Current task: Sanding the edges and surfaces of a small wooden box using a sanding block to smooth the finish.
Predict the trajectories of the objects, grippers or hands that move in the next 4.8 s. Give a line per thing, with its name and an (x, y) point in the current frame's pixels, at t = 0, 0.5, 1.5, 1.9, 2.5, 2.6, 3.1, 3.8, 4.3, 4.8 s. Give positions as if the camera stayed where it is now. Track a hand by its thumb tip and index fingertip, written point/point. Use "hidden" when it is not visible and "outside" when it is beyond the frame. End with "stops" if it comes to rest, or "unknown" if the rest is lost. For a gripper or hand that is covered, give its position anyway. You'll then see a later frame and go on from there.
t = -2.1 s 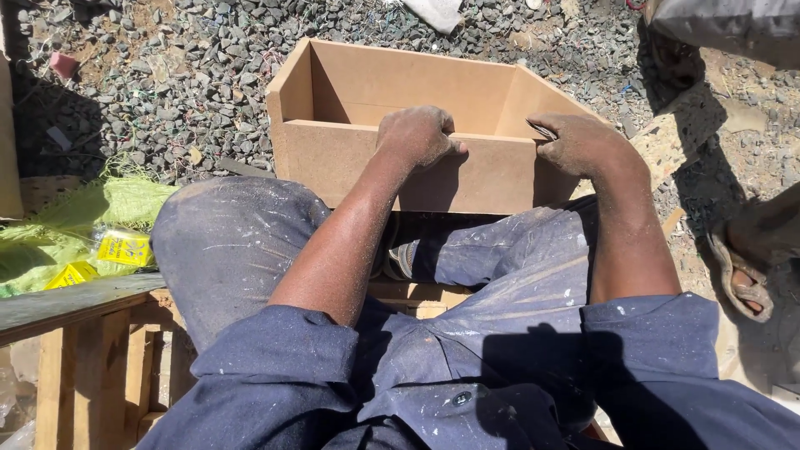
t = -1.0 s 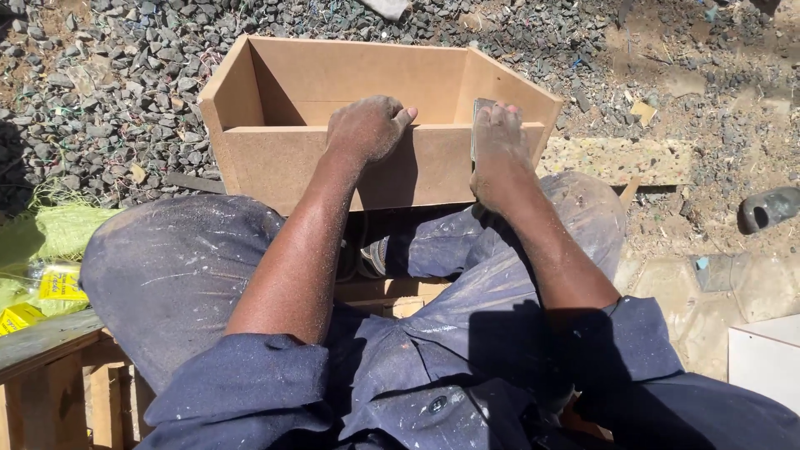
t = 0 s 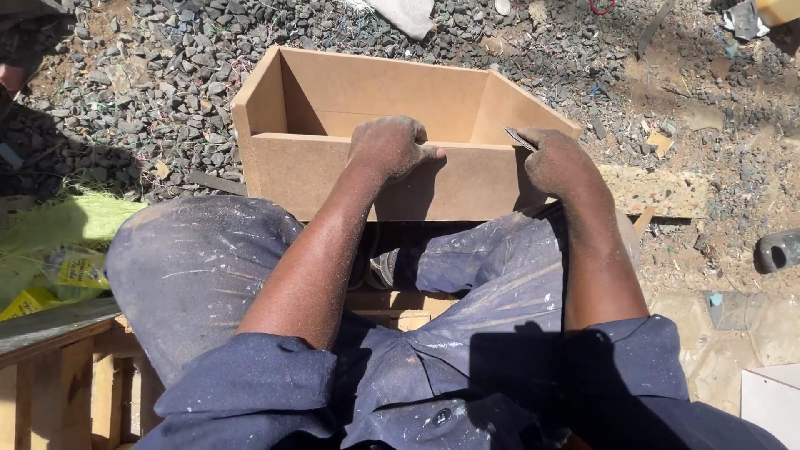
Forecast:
folded gray sandpaper block: (522, 140) (524, 135) (514, 135) (504, 136) (489, 137) (488, 140) (483, 139) (486, 142) (516, 129) (491, 133)
right hand: (540, 160)/(519, 134) (547, 154)/(518, 132) (529, 155)/(512, 141) (524, 157)/(503, 138) (508, 158)/(484, 132) (505, 162)/(484, 138) (503, 158)/(480, 135) (511, 159)/(487, 142) (538, 142)/(521, 135) (490, 129)/(497, 146)

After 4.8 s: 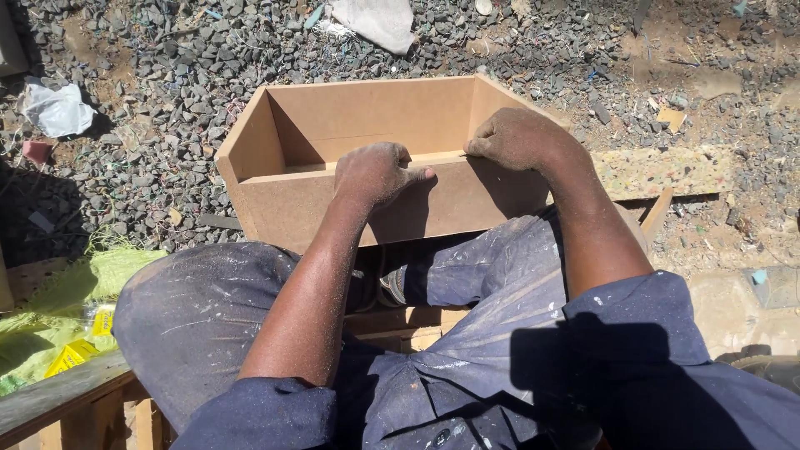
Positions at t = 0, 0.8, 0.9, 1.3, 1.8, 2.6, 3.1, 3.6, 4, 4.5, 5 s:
open wooden box: (388, 160) (386, 161) (385, 162) (383, 162) (390, 182) (398, 179) (386, 170) (382, 165) (384, 165) (385, 164) (398, 163)
folded gray sandpaper block: (475, 149) (479, 146) (501, 150) (482, 154) (580, 149) (555, 168) (522, 171) (497, 159) (490, 160) (503, 157) (509, 155)
left hand: (428, 173)/(406, 172) (434, 179)/(398, 171) (433, 181)/(399, 170) (433, 182)/(404, 167) (482, 214)/(494, 187) (449, 225)/(462, 194) (427, 190)/(414, 171) (428, 182)/(417, 178) (430, 182)/(416, 174) (437, 187)/(417, 171) (444, 187)/(412, 174)
right hand: (473, 145)/(484, 160) (482, 135)/(490, 132) (511, 148)/(528, 137) (483, 146)/(495, 148) (591, 114)/(595, 117) (573, 158)/(575, 160) (538, 171)/(547, 158) (486, 193)/(514, 157) (484, 194)/(504, 151) (508, 192)/(516, 154) (509, 188)/(523, 156)

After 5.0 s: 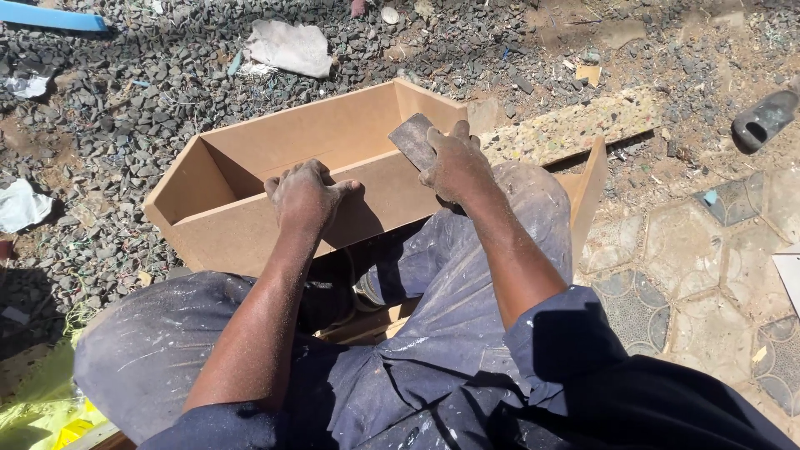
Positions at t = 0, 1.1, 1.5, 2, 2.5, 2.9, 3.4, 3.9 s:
folded gray sandpaper block: (416, 143) (385, 173) (380, 145) (403, 137) (408, 150) (367, 180) (372, 172) (379, 163)
left hand: (360, 188)/(330, 182) (333, 187)/(324, 186) (379, 217)/(373, 173) (353, 223)/(320, 182) (323, 221)/(277, 193) (351, 226)/(314, 189) (299, 210)/(251, 213) (331, 201)/(306, 190)
right hand: (424, 174)/(432, 141) (394, 205)/(401, 157) (377, 191)/(402, 130) (396, 179)/(439, 116) (397, 192)/(426, 132) (362, 223)/(390, 150) (367, 209)/(389, 144) (368, 200)/(396, 138)

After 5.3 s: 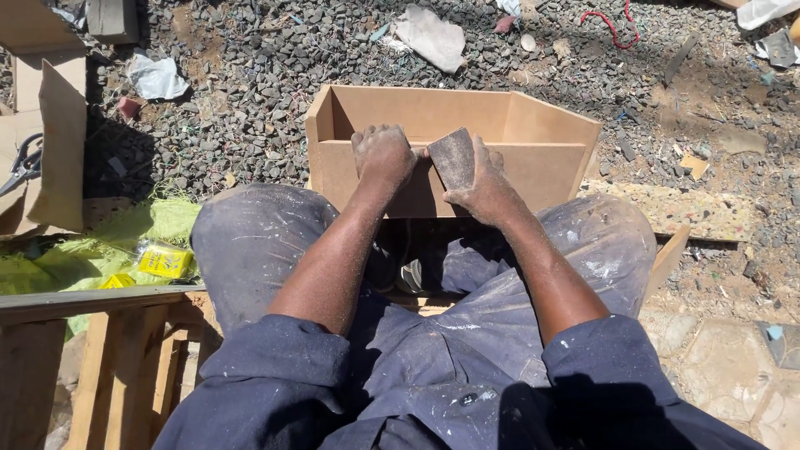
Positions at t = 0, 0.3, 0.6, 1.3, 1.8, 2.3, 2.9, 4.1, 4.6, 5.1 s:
open wooden box: (448, 150) (443, 149) (440, 151) (436, 149) (436, 148) (438, 144) (447, 151) (462, 163) (451, 164) (459, 168)
folded gray sandpaper block: (454, 161) (459, 164) (462, 161) (494, 139) (416, 155) (453, 130) (454, 138) (407, 158) (356, 179) (382, 183)
left hand: (411, 155)/(401, 148) (394, 153)/(358, 153) (425, 174)/(400, 151) (358, 149)/(340, 152) (311, 129)/(307, 129) (315, 130)/(315, 148) (320, 149)/(317, 143) (339, 120)/(336, 103) (334, 85)/(315, 129) (357, 126)/(331, 136)
right hand: (446, 194)/(478, 138) (450, 198)/(478, 139) (449, 176)/(482, 142) (497, 159)/(498, 114) (432, 172)/(410, 142) (471, 146)/(445, 119) (469, 157)/(446, 128) (398, 184)/(409, 171) (357, 205)/(352, 174) (391, 206)/(372, 168)

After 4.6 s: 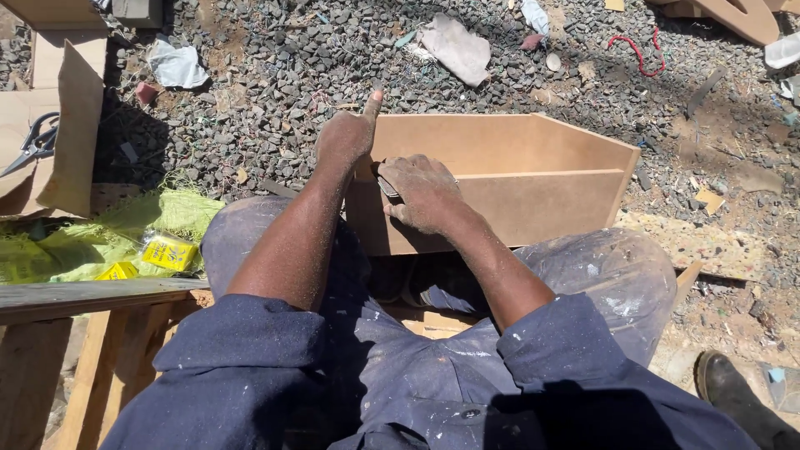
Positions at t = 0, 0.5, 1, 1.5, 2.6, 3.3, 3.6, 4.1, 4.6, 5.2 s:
open wooden box: (485, 181) (491, 185) (481, 180) (484, 184) (489, 175) (489, 181) (486, 176) (493, 167) (515, 155) (511, 137)
folded gray sandpaper block: (390, 186) (416, 192) (479, 179) (474, 185) (393, 186) (409, 170) (433, 196) (436, 165) (471, 134) (484, 145)
left hand: (380, 92)/(353, 132) (395, 134)/(367, 141) (423, 200)/(395, 188) (418, 185)/(394, 195) (370, 170)/(360, 157) (384, 171)/(373, 163) (369, 165)/(360, 163) (364, 137)/(354, 141) (396, 123)/(381, 108) (405, 103)/(374, 98)
right hand: (388, 212)/(386, 180) (422, 217)/(408, 177) (485, 191)/(474, 177) (483, 196)/(469, 189) (406, 199)/(387, 186) (415, 184)/(404, 165) (424, 180)/(438, 178) (427, 143)/(440, 146) (466, 108)/(475, 110) (482, 118)/(494, 122)

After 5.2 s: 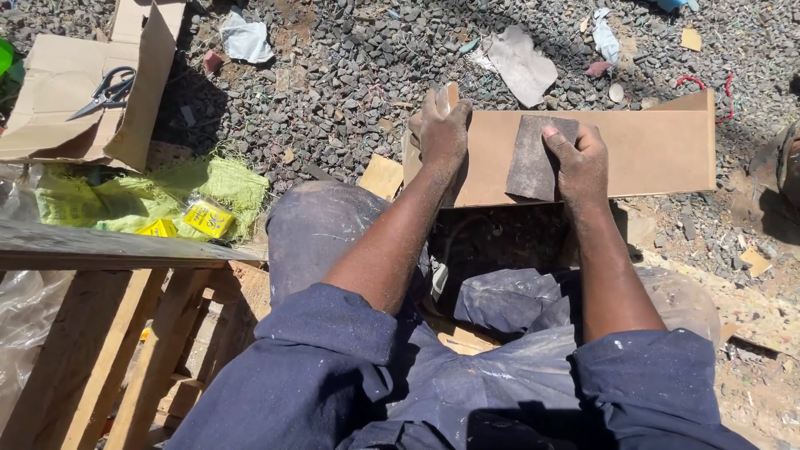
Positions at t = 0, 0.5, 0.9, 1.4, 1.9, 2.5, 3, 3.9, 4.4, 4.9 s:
folded gray sandpaper block: (539, 159) (517, 178) (513, 184) (509, 180) (509, 179) (511, 179) (515, 177) (518, 170) (495, 184) (492, 180)
left hand: (467, 102)/(434, 91) (455, 103)/(434, 96) (442, 108)/(430, 103) (455, 113)/(444, 121) (476, 103)/(460, 115) (474, 90)/(468, 114) (480, 91)/(470, 113) (479, 95)/(472, 122) (458, 113)/(461, 108) (450, 112)/(452, 106)
right hand: (544, 131)/(553, 138) (517, 155)/(531, 165) (509, 170)/(535, 157) (514, 172)/(540, 140) (513, 170)/(539, 139) (514, 173)/(533, 149) (520, 169)/(545, 137) (526, 160)/(548, 132) (498, 178)/(522, 149) (482, 173)/(516, 143)

